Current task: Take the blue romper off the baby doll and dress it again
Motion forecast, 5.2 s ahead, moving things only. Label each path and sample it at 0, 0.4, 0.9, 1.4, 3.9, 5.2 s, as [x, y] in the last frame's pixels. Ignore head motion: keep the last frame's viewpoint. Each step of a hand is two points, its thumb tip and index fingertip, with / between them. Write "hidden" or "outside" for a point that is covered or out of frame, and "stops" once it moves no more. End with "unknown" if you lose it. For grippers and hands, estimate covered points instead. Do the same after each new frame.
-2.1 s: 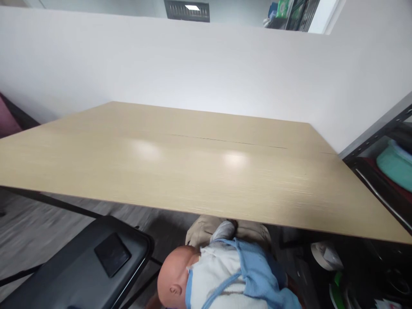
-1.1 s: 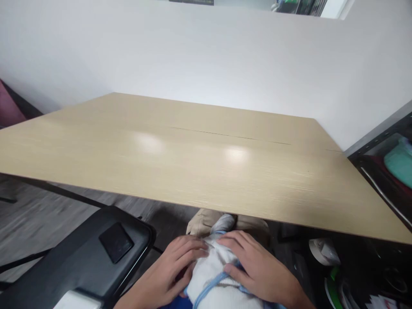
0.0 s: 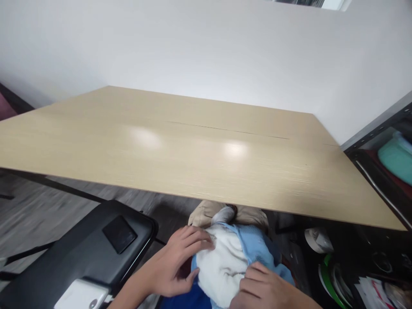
baby doll: [225, 262] [224, 260] [225, 262] [221, 256] [222, 270] [221, 268]
blue romper: [259, 253] [259, 252] [259, 254] [259, 251] [265, 268] [263, 259]
left hand: [195, 276]/[214, 253] [222, 306]/[235, 276] [221, 283]/[226, 263] [213, 252]/[215, 250] [201, 249]/[196, 251] [206, 238]/[204, 241]
right hand: [231, 307]/[240, 305] outside/[235, 308] outside [270, 293]/[270, 307] [262, 230]/[270, 234] [274, 257]/[277, 259]

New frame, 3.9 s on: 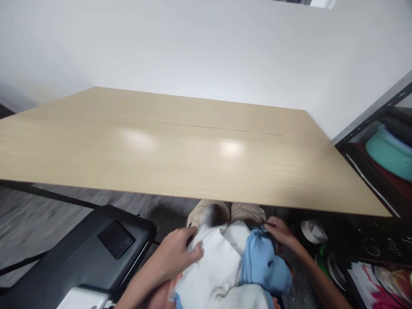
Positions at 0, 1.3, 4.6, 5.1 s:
blue romper: [264, 262] [261, 254] hidden hidden
left hand: [200, 247]/[195, 249] [205, 236]/[203, 239] unknown
right hand: [260, 225]/[267, 228] [272, 250]/[275, 252] unknown

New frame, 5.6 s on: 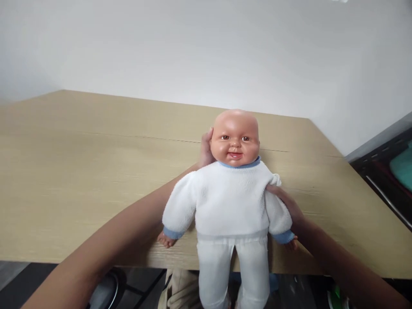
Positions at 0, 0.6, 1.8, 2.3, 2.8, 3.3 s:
baby doll: [232, 213] [229, 179] [228, 173] stops
left hand: [210, 124]/[231, 124] [218, 116]/[235, 122] [223, 118]/[236, 128] [226, 119]/[236, 129] stops
right hand: [262, 185]/[257, 191] [260, 176]/[262, 191] [255, 183]/[257, 177] stops

